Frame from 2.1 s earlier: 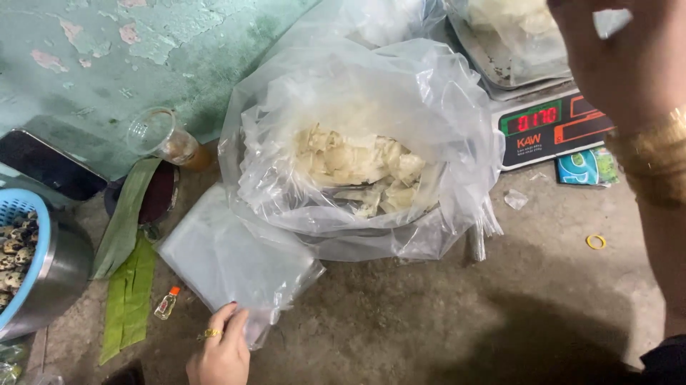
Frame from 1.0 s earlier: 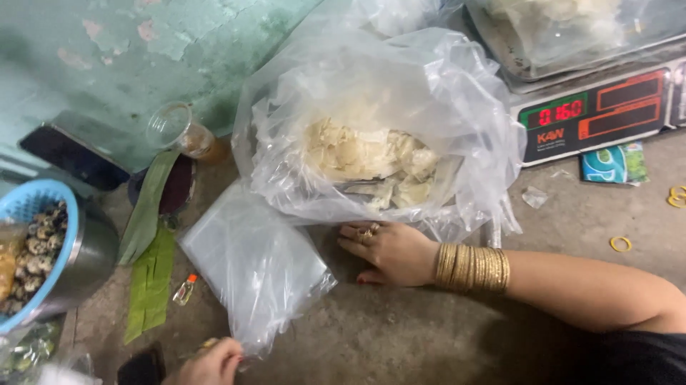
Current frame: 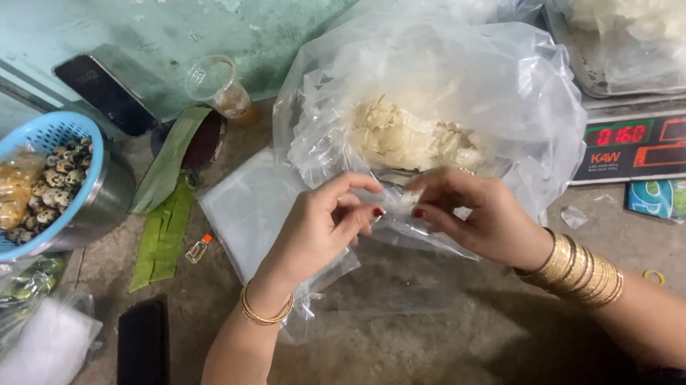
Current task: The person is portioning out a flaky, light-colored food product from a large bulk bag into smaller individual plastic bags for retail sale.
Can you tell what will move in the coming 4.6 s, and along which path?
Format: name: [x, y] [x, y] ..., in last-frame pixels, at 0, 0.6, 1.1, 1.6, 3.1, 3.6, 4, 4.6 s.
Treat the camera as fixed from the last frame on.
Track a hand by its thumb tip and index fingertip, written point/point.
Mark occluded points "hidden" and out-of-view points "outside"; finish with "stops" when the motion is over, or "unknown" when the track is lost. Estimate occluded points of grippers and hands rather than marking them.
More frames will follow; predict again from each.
small clear plastic bag: [370, 262] [368, 282] [377, 276] [379, 275] [417, 278] [422, 277] [420, 272] [417, 270]
left hand: [374, 205]/[378, 203] [382, 227]/[387, 235] [387, 219]/[392, 225] [390, 217]/[396, 221] [397, 219]/[402, 215] [394, 221]/[400, 220] [393, 214]/[397, 215] [395, 212]/[399, 212]
right hand: [415, 215]/[409, 189] [413, 180]/[405, 172] [402, 142]/[375, 118] [427, 172]/[419, 164] [412, 229]/[407, 218] [426, 238]/[416, 246] [419, 196]/[427, 171] [425, 161]/[441, 144]

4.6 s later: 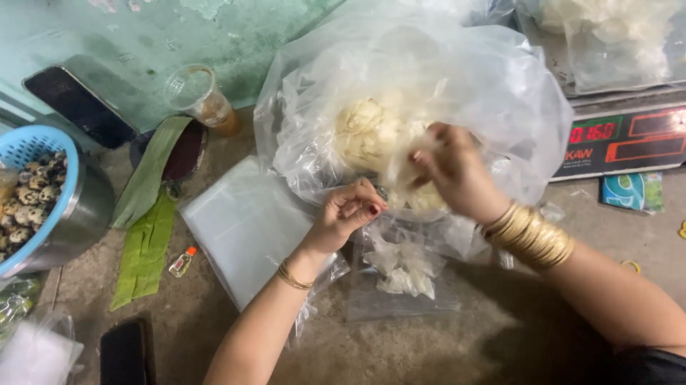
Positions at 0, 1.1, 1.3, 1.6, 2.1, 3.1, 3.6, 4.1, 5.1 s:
small clear plastic bag: [403, 265] [406, 266] [409, 267] [404, 267] [388, 264] hidden hidden outside outside
small clear plastic bag: hidden hidden hidden hidden hidden hidden hidden [358, 296] [374, 324]
left hand: [379, 209]/[382, 209] [375, 210]/[378, 218] [370, 205]/[375, 211] [372, 205]/[376, 209] [371, 222]/[375, 223] [301, 337]/[294, 320] [279, 329]/[282, 335] [354, 337]/[351, 353] [360, 303]/[349, 304]
right hand: [406, 159]/[421, 142] [438, 200]/[424, 161] [438, 204]/[427, 182] [436, 167]/[426, 162] [401, 230]/[404, 217] unknown

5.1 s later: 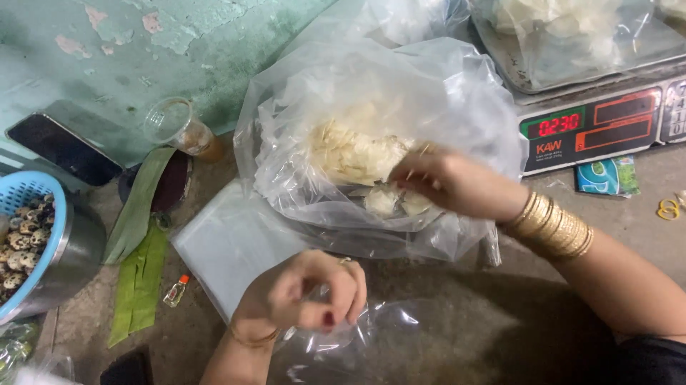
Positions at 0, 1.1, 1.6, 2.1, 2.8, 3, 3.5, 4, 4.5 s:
small clear plastic bag: [354, 342] [359, 331] [362, 323] [361, 323] [362, 317] [360, 315] [362, 313] [362, 311] [358, 298]
left hand: [338, 322]/[328, 324] [385, 277]/[381, 280] [382, 276]/[381, 279] [383, 278]/[382, 279] [384, 274]/[382, 276] [382, 271]/[380, 273] [384, 269]/[381, 271] [384, 267]/[381, 271] [348, 236]/[354, 241]
right hand: [399, 190]/[390, 186] [425, 192]/[411, 181] unknown

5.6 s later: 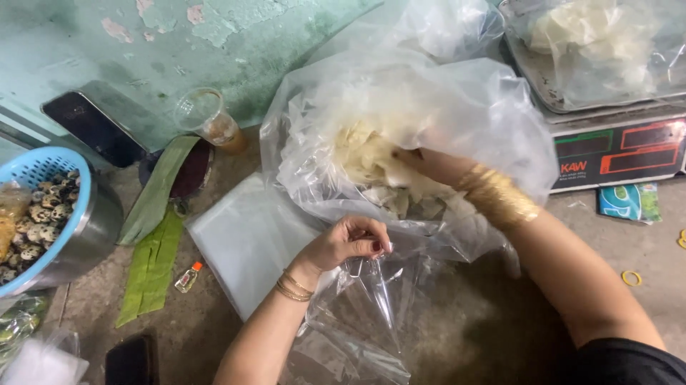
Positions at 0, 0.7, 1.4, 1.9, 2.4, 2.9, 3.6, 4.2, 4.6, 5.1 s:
small clear plastic bag: [354, 321] [367, 317] [357, 330] [363, 329] [363, 328] [358, 311] [380, 290] [383, 282] [414, 294] [388, 278]
left hand: [382, 246]/[387, 249] [388, 251]/[393, 254] [389, 257]/[396, 258] [392, 260]/[398, 261] [390, 261]/[397, 263] [373, 237]/[379, 238] [370, 222]/[376, 217] [366, 205]/[372, 197] [377, 225]/[382, 221] [369, 214]/[377, 212]
right hand: [390, 154]/[390, 143] [394, 167]/[392, 150] [355, 156]/[333, 119] [360, 140]/[362, 114] [434, 192]/[434, 176] [410, 222]/[411, 176] [398, 193]/[396, 165] [381, 196]/[392, 220] [390, 228]/[408, 222] [393, 192]/[383, 196]

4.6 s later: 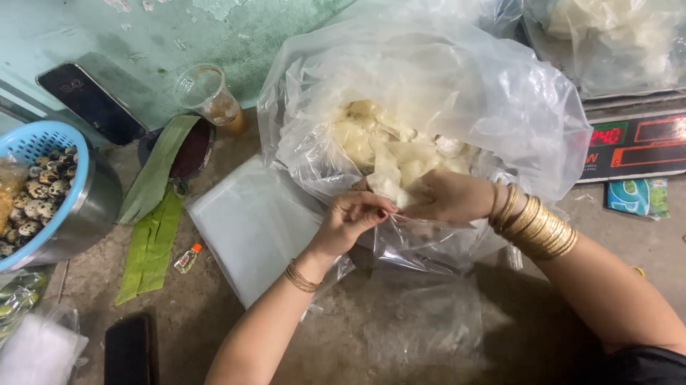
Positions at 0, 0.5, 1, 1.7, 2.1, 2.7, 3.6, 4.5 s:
small clear plastic bag: [420, 283] [396, 267] [379, 267] [366, 275] [377, 271] [405, 291] [390, 284] [387, 284]
left hand: [386, 213]/[391, 209] [379, 202]/[386, 200] [370, 194]/[379, 193] [368, 192]/[376, 190] [369, 192]/[376, 191] [369, 194]/[376, 195] [368, 195]/[374, 194] [367, 194]/[371, 198]
right hand: [398, 217]/[416, 211] [403, 180]/[392, 183] [397, 182]/[391, 183] [406, 168]/[403, 151] [388, 213]/[380, 197] [425, 195]/[418, 157] [399, 220]/[403, 215] [384, 216]/[376, 223]

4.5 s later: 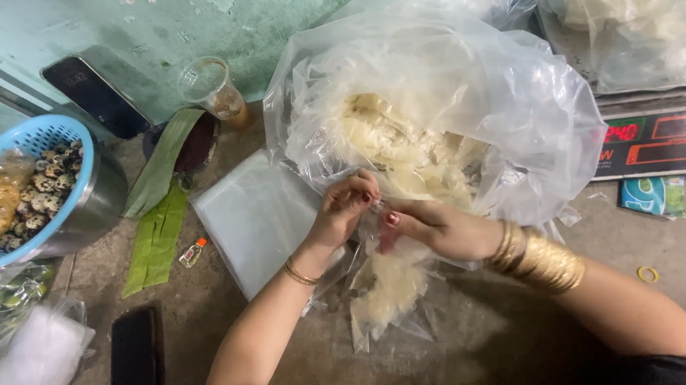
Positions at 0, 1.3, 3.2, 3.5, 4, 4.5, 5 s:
small clear plastic bag: [391, 283] [394, 267] [353, 269] stops
small clear bag of pale flakes: [616, 15] [616, 15] hidden hidden [414, 200] [349, 174] [362, 182]
left hand: [373, 192]/[377, 196] [360, 215]/[363, 217] unknown
right hand: [390, 214]/[381, 221] [426, 223]/[413, 218] [611, 285]/[559, 229] [521, 277]/[458, 162] [467, 229]/[469, 210] [415, 222]/[397, 207] [403, 229]/[407, 234]

